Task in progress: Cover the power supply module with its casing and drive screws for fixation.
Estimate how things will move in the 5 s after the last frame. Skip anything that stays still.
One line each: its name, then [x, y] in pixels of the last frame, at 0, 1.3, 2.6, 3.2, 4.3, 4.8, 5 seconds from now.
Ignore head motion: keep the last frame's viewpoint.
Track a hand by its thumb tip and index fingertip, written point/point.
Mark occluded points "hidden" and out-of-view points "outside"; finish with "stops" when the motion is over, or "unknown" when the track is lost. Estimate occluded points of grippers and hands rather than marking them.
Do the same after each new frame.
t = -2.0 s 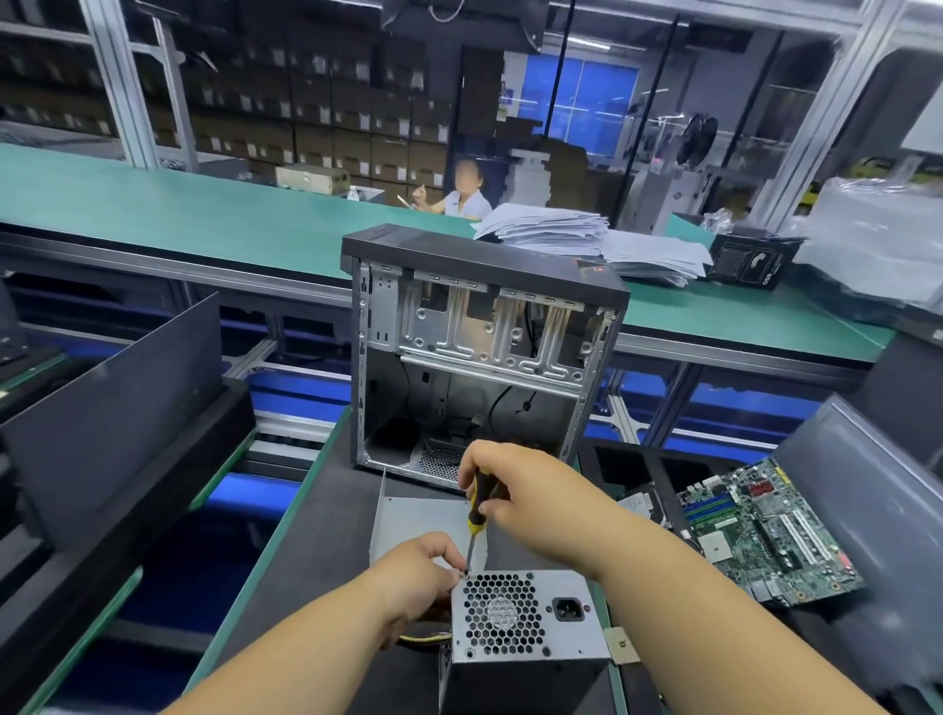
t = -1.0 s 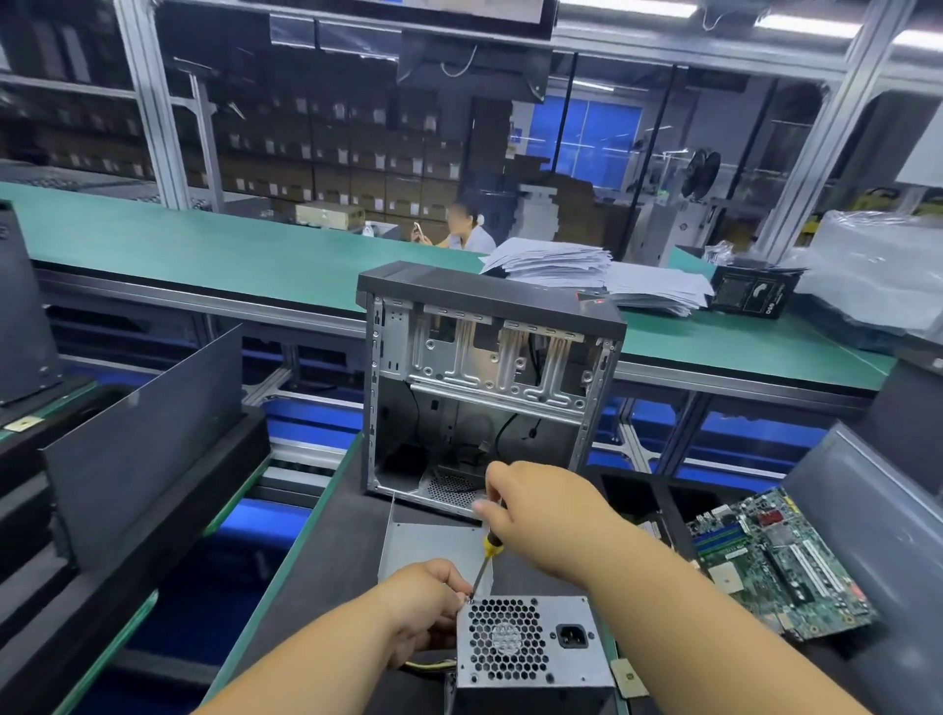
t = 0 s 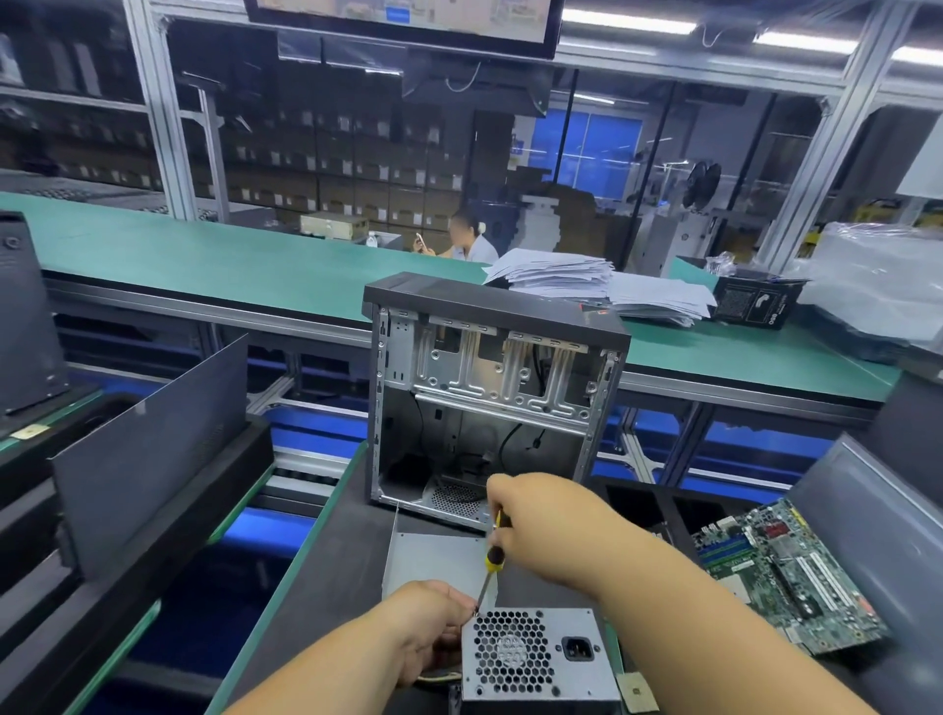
yellow and black screwdriver: [495, 556] [492, 555] [487, 565] [493, 559] [486, 555] [493, 555] [512, 533]
right hand: [491, 529]/[503, 516] [484, 522]/[508, 516] [466, 519]/[501, 515] [481, 528]/[503, 513] [474, 514]/[497, 523] [480, 509]/[514, 524] [511, 491]/[535, 511]

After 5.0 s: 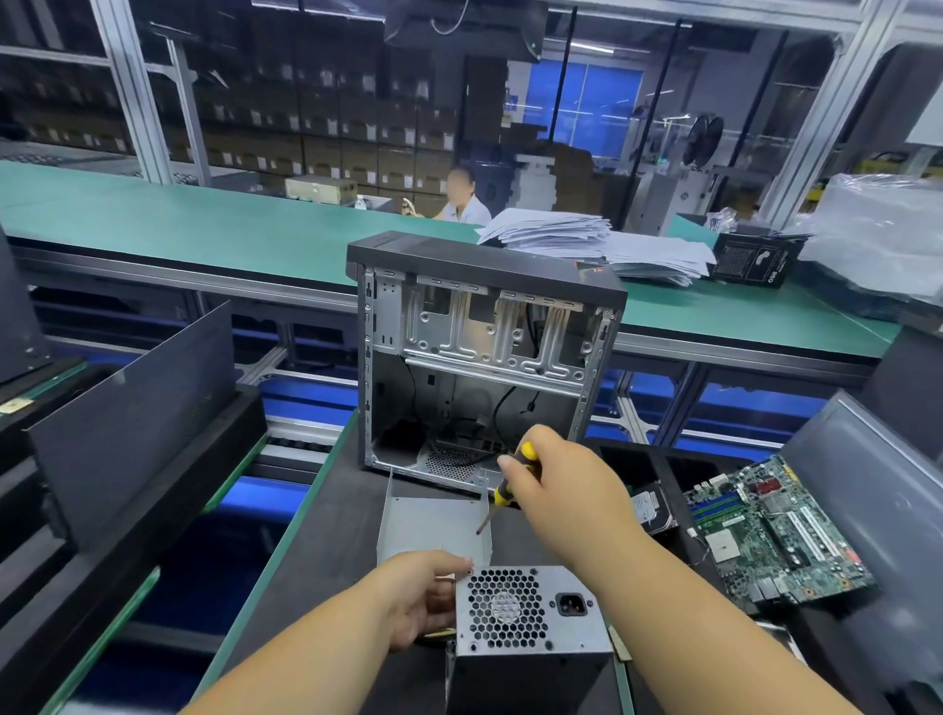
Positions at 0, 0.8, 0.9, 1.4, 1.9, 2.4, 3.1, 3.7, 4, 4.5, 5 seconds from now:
yellow and black screwdriver: [504, 494] [469, 457] [463, 461] [467, 463] [463, 459] [466, 456] [529, 482] [605, 526] [600, 535] [590, 530] [551, 557]
small screw: hidden hidden hidden hidden hidden hidden [460, 496] [510, 531] [499, 539] [495, 555] [471, 580]
left hand: [471, 573]/[472, 575] [358, 518]/[368, 515] [348, 531]/[356, 530] [357, 596]/[368, 576] [358, 592]/[362, 581] [349, 540]/[354, 533] [455, 503]/[464, 500] [506, 533]/[518, 534] [492, 542]/[503, 537] [491, 566]/[497, 553] [473, 593]/[479, 559]
right hand: [502, 452]/[528, 471] [481, 439]/[491, 453] [475, 445]/[484, 457] [483, 452]/[489, 461] [477, 448]/[483, 457] [482, 443]/[486, 452] [557, 464]/[551, 475] [633, 508]/[633, 523] [626, 512]/[628, 527] [618, 496]/[621, 516] [570, 524]/[585, 548]

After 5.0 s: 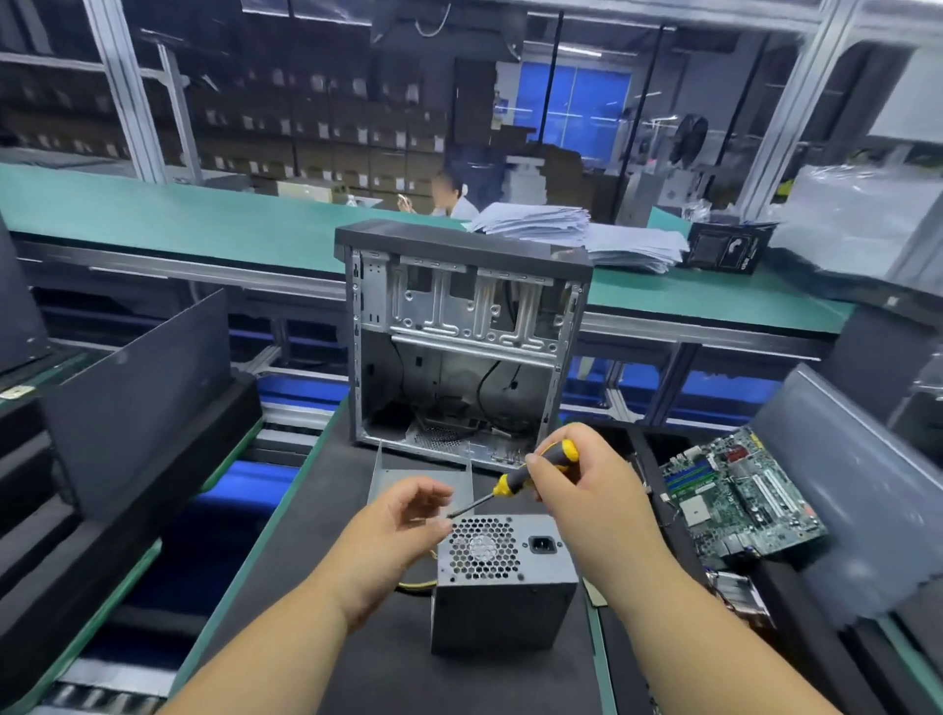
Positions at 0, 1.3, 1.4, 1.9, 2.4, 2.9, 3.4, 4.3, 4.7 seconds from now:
yellow and black screwdriver: [514, 482] [462, 526] [466, 524] [464, 524] [465, 520] [471, 520] [471, 524] [464, 523] [461, 523]
small screw: [448, 516] [452, 577] [454, 578] [453, 578] [453, 578] [443, 583] stops
left hand: [450, 527]/[455, 497] [461, 585]/[457, 570] [460, 585]/[456, 574] [456, 584]/[449, 580] [452, 587]/[448, 578] [445, 584]/[449, 558] [439, 572]/[439, 565] stops
right hand: [531, 455]/[542, 472] [466, 505]/[471, 498] [465, 502]/[476, 493] [457, 472]/[461, 455] [451, 479]/[483, 464] [475, 478]/[478, 467] [444, 455]/[498, 479] [458, 465]/[475, 486] [458, 468]/[452, 449]

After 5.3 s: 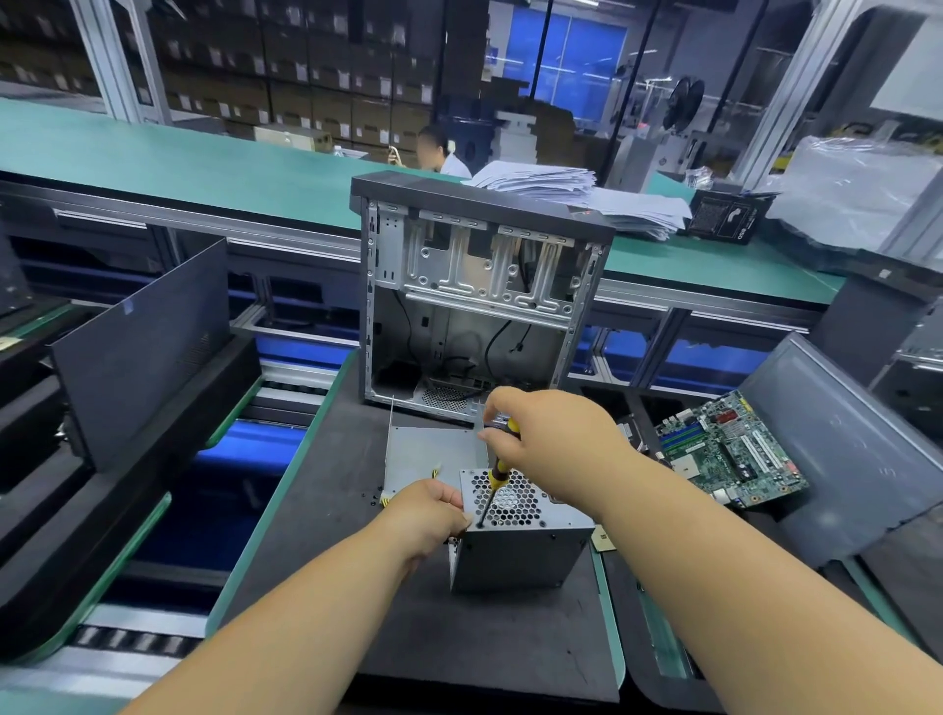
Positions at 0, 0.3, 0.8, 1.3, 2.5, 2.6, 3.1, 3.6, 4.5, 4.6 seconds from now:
yellow and black screwdriver: [501, 470] [498, 469] [496, 470] [496, 470] [491, 467] [490, 467] [487, 471] [518, 466] [602, 436] [598, 446]
left hand: [466, 521]/[467, 515] [465, 521]/[466, 513] [464, 523]/[466, 512] [465, 520]/[464, 511] [466, 519]/[466, 509] [467, 518]/[466, 510] [467, 520]/[465, 511] [465, 522]/[468, 513] [480, 513]/[464, 507] [471, 488]/[460, 490]
right hand: [482, 420]/[489, 410] [496, 419]/[480, 401] [481, 427]/[515, 429] [472, 423]/[468, 408] [480, 435]/[498, 440] [478, 437]/[496, 441] [468, 433]/[495, 437] [511, 422]/[546, 443] [600, 469]/[587, 453] [591, 475]/[584, 471]

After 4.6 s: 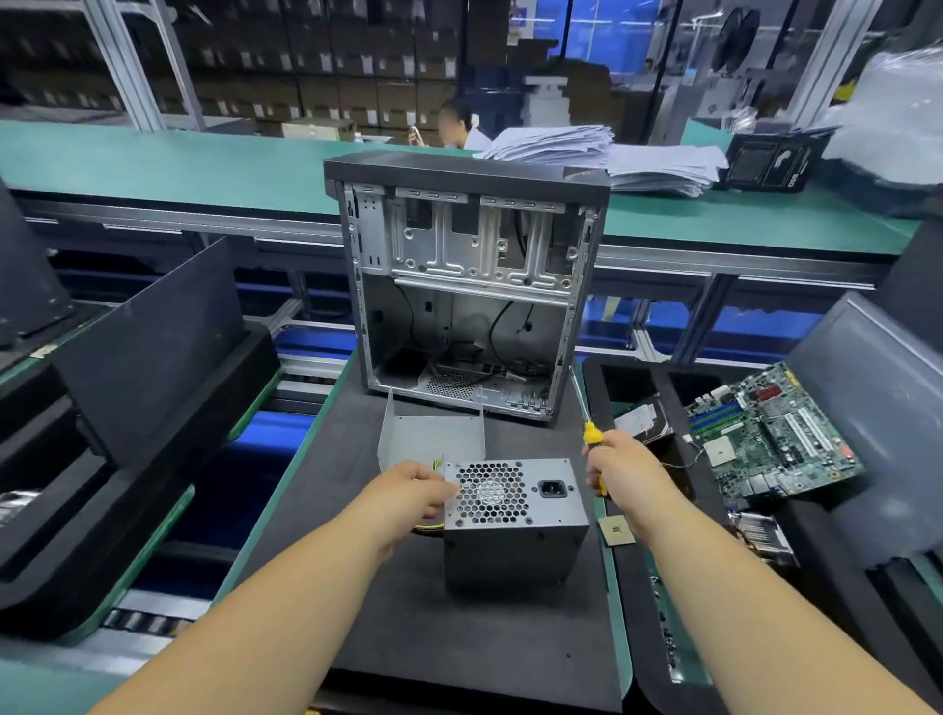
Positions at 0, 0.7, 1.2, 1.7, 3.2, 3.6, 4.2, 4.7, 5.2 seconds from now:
yellow and black screwdriver: [592, 436] [585, 473] [593, 501] [595, 509] [618, 587] [610, 561] stops
power supply module with cables: [514, 523] [521, 535] [525, 555] [515, 567] [527, 539] [532, 544] [528, 540] [524, 541] [520, 543]
left hand: [455, 484]/[445, 485] [426, 477]/[439, 486] [444, 518]/[453, 504] [432, 493]/[424, 492] [480, 444]/[497, 452] [511, 448]/[526, 458] [504, 435]/[496, 398] [491, 482]/[494, 476] [489, 497]/[492, 487]
right hand: [590, 466]/[583, 461] [550, 506]/[559, 499] [557, 529]/[565, 518] [549, 542]/[559, 522] [601, 553]/[621, 547] [549, 490]/[529, 466] [582, 462]/[598, 464] [566, 451]/[561, 447] [539, 461]/[538, 470]

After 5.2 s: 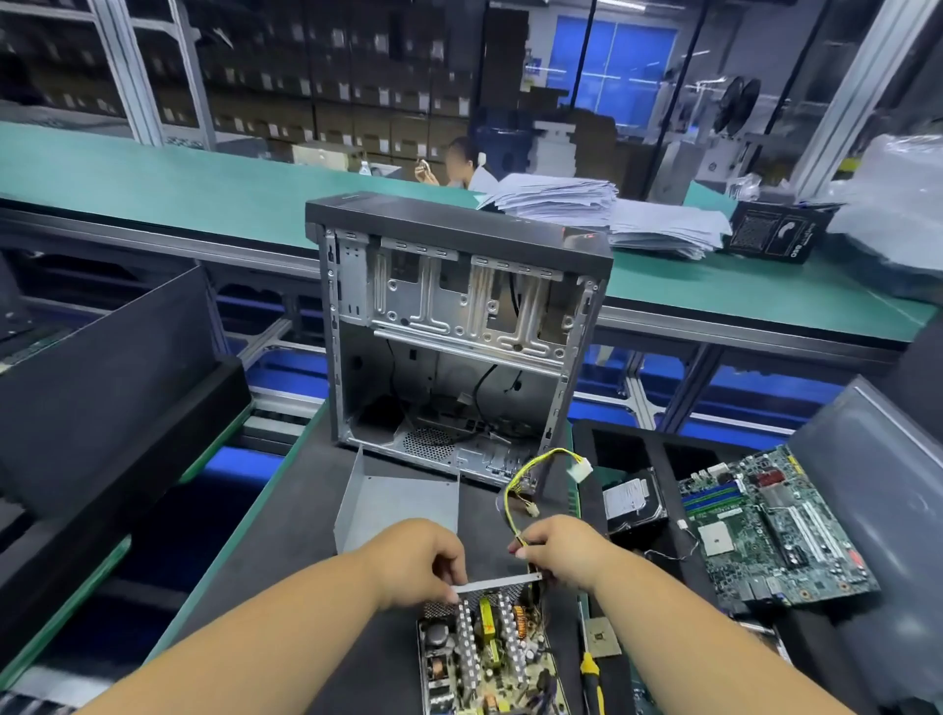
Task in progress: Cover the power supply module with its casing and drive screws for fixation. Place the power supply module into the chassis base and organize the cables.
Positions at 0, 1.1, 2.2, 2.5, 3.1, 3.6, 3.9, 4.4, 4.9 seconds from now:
power supply module with cables: [488, 653] [496, 636] [447, 625] [452, 633] [458, 639] [496, 622] stops
grey U-shaped metal cover: [398, 507] [393, 513] [310, 494] [306, 498] [306, 498] [306, 498] [318, 497] [310, 495] [253, 467]
left hand: [456, 597]/[460, 584] [349, 493]/[344, 497] [272, 478]/[261, 478] [334, 472]/[341, 468] [419, 560]/[407, 570] [411, 563]/[411, 575] [294, 478]/[304, 461] [267, 485]/[262, 493] [194, 471]/[195, 488]
right hand: [517, 551]/[515, 559] [511, 545]/[534, 570] [423, 498]/[454, 522] [482, 492]/[502, 528] [529, 587]/[530, 597] [547, 537]/[537, 545] [519, 505]/[530, 513] [418, 510]/[428, 493] [399, 508]/[401, 508]

